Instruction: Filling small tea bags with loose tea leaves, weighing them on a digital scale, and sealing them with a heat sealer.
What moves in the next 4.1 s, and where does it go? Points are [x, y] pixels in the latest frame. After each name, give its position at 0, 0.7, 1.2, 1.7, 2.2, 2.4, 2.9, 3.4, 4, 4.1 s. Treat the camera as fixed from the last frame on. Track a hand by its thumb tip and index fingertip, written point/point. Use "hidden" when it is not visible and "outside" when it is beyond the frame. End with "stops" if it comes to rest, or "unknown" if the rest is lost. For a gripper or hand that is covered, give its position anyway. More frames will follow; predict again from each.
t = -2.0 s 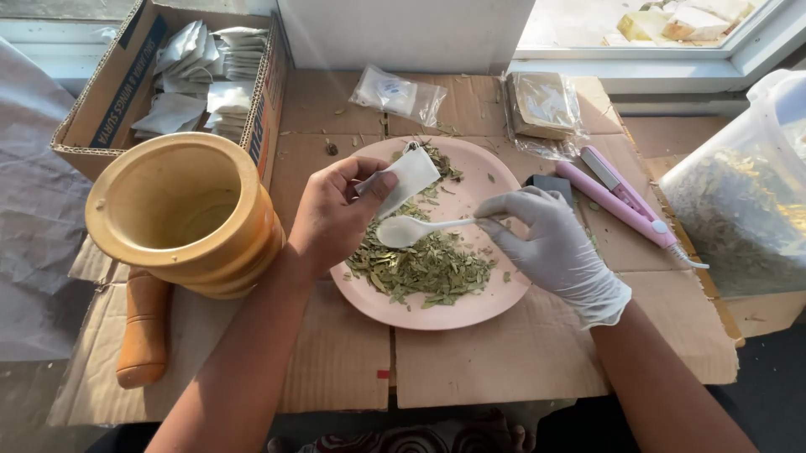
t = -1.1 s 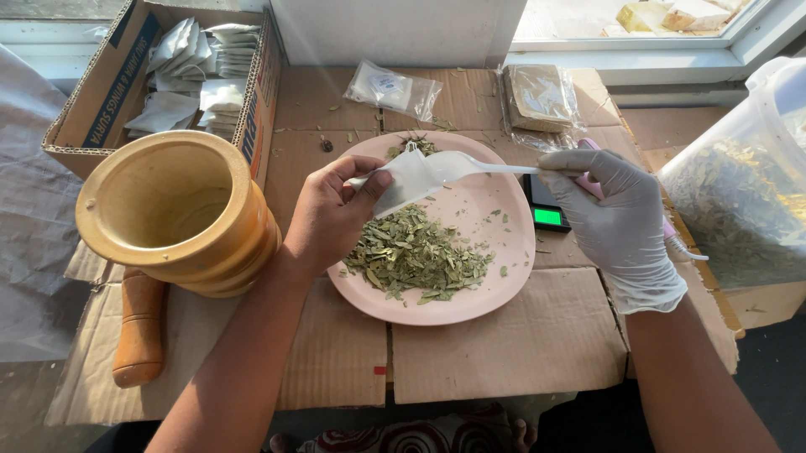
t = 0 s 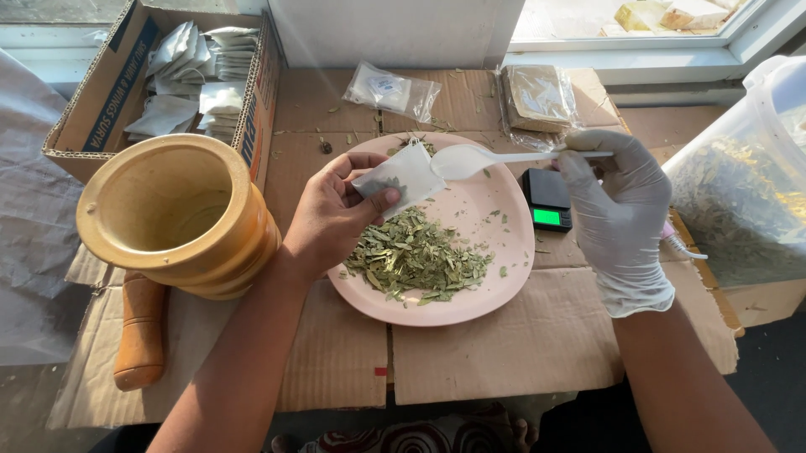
white tea bag: [403, 180] [404, 179] [404, 187] [404, 187] [411, 187] [417, 185] [425, 192] [428, 183] [412, 189] [412, 186]
white plastic spoon: [504, 157] [510, 154] [492, 168] [484, 172] [477, 176] [482, 174] [480, 184] [492, 170] [475, 178] [473, 177]
left hand: [397, 194]/[387, 167] [398, 194]/[389, 169] [403, 195]/[398, 168] [397, 191]/[393, 163] [392, 187]/[395, 163] [405, 203]/[400, 152] [404, 200]/[403, 170] [410, 206]/[402, 168] [414, 216]/[404, 153] [409, 215]/[400, 155]
right hand: [563, 156]/[572, 145] [570, 152]/[580, 140] [536, 166]/[548, 147] [537, 163]/[541, 151] [525, 174]/[531, 157] [533, 168]/[538, 154] [524, 169]/[528, 160] [549, 155]/[547, 151] [516, 177]/[526, 162] [513, 174]/[523, 159]

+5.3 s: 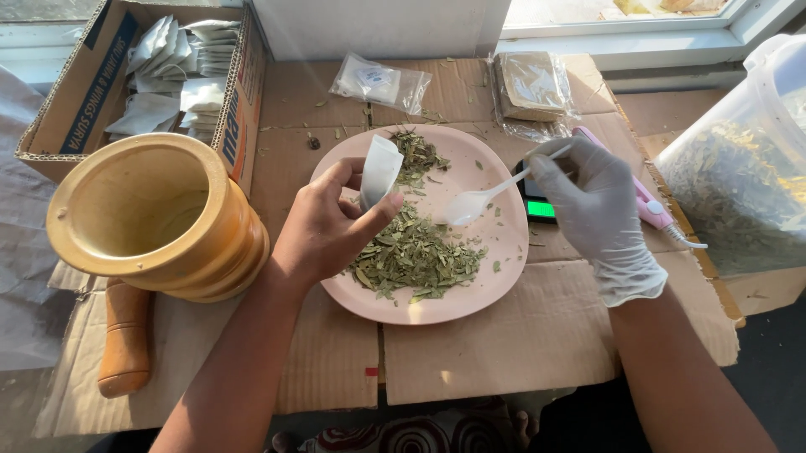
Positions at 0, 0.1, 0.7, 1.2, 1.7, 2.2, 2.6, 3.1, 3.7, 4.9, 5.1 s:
white tea bag: [380, 172] [385, 174] [376, 165] [387, 176] [374, 166] [382, 180] [390, 191] [409, 195] [406, 181] [404, 168] [402, 169]
white plastic spoon: [497, 189] [486, 193] [468, 193] [485, 195] [469, 194] [487, 175] [503, 161] [481, 171] [478, 165] [440, 223] [440, 223]
left hand: [396, 200]/[379, 170] [400, 202]/[385, 175] [398, 192]/[387, 170] [402, 207]/[390, 176] [395, 193]/[385, 173] [395, 211]/[380, 170] [394, 218]/[383, 172] [429, 239]/[408, 172] [413, 204]/[403, 164] [390, 184]/[393, 186] [388, 181]/[390, 182]
right hand: [527, 160]/[527, 154] [512, 167]/[512, 161] [506, 167]/[503, 163] [510, 171]/[510, 164] [508, 169]/[506, 164] [539, 150]/[537, 148] [567, 147]/[557, 141] [531, 170]/[528, 158] [533, 172]/[533, 153] [421, 176]/[422, 161] [414, 174]/[424, 148]

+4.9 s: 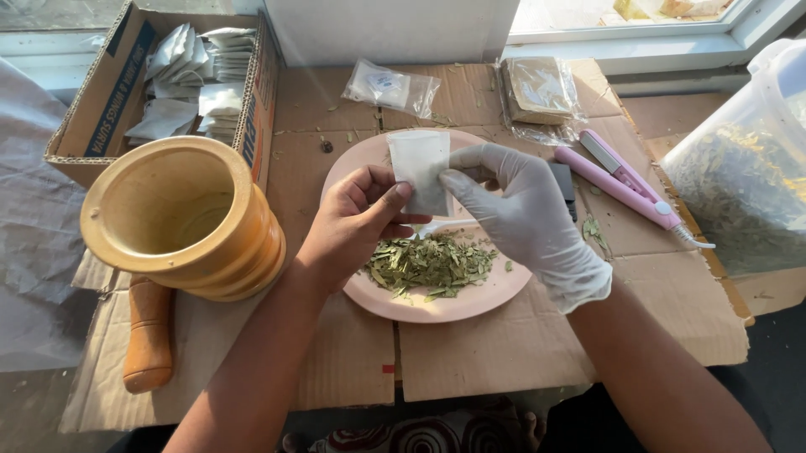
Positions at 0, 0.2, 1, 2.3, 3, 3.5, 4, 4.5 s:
white tea bag: [421, 170] [419, 170] [417, 161] [487, 131] [555, 166] stops
left hand: [406, 186]/[408, 187] [404, 183]/[405, 184] [388, 173]/[393, 171] [453, 161]/[464, 147] [544, 172]/[543, 164] [536, 176]/[539, 158] [538, 187]/[541, 166] [538, 188]/[541, 166]
right hand: [438, 177]/[438, 163] [430, 176]/[440, 150] [434, 166]/[441, 141] [521, 149]/[516, 123] [568, 182]/[568, 170] [582, 171]/[583, 162] stops

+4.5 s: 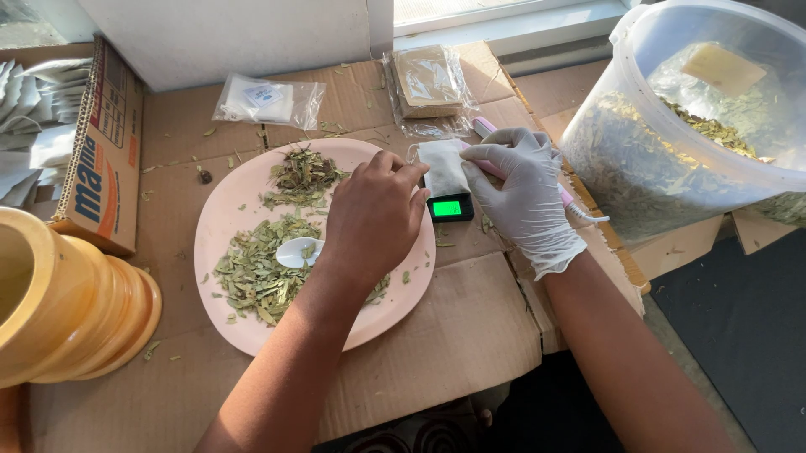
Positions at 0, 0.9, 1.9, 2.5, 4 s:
white tea bag: [443, 166] [443, 166] [441, 149] [379, 129] [272, 187]
white plastic spoon: [319, 250] [319, 250] [319, 250] [319, 250] [357, 172]
left hand: [422, 192]/[424, 168] [423, 194]/[424, 168] [432, 174]/[407, 134] [357, 155]/[361, 143] [242, 185]/[241, 173]
right hand: [466, 168]/[466, 156] [461, 170]/[456, 158] [454, 166]/[459, 162] [447, 144]/[441, 119] [387, 183]/[392, 157]

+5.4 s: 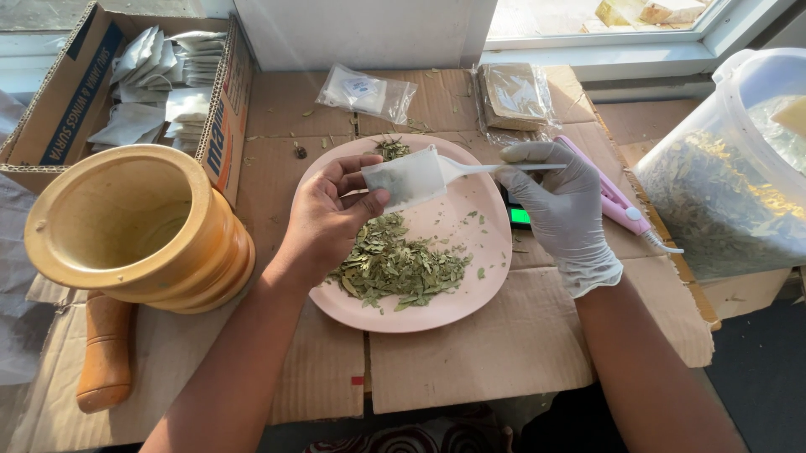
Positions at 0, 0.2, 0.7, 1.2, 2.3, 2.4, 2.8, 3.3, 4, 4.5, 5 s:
white plastic spoon: [476, 169] [471, 176] [466, 181] [466, 179] [455, 182] [454, 180] [456, 179] [456, 177] [468, 172] stops
left hand: [387, 194]/[376, 160] [388, 194]/[376, 160] [390, 191]/[381, 161] [391, 190]/[382, 160] [390, 219]/[389, 164] stops
right hand: [493, 170]/[506, 154] [488, 177]/[498, 160] [479, 177]/[485, 165] [483, 172]/[488, 161] [474, 182]/[482, 164] [475, 181]/[483, 163] [479, 178]/[488, 162] [477, 179]/[488, 160] [490, 173]/[500, 160] [500, 165]/[509, 153] [494, 168]/[502, 156]

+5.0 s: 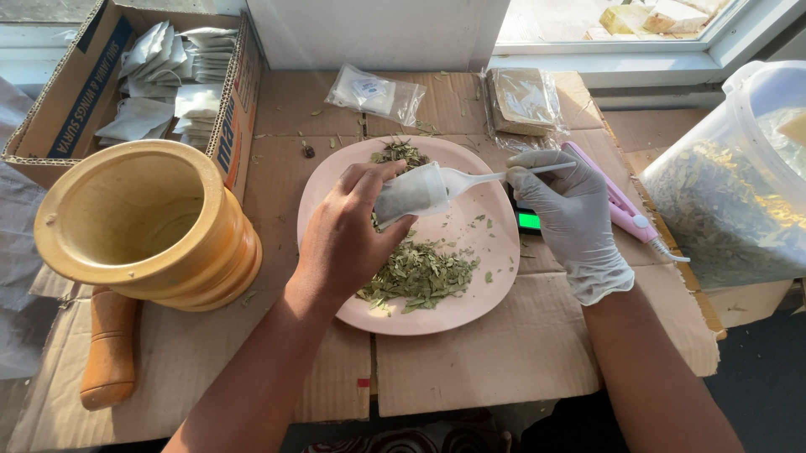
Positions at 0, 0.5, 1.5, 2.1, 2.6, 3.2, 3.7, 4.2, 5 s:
white tea bag: [411, 193] [409, 189] [381, 165] [390, 172] [409, 190] [423, 181] [426, 183] stops
white plastic spoon: [489, 177] [503, 170] [489, 181] [506, 161] [481, 178] stops
left hand: [404, 221]/[402, 162] [407, 216]/[395, 158] [389, 190]/[344, 138] [397, 203]/[369, 161] [407, 219]/[398, 172] [391, 200]/[391, 153] [390, 200]/[396, 168] stops
right hand: [505, 171]/[512, 160] [525, 160]/[531, 151] [507, 181]/[514, 166] [543, 158]/[543, 132] [500, 181]/[507, 157] [509, 176]/[511, 157] [497, 180]/[501, 163] [509, 171]/[509, 158] [505, 176]/[507, 157]

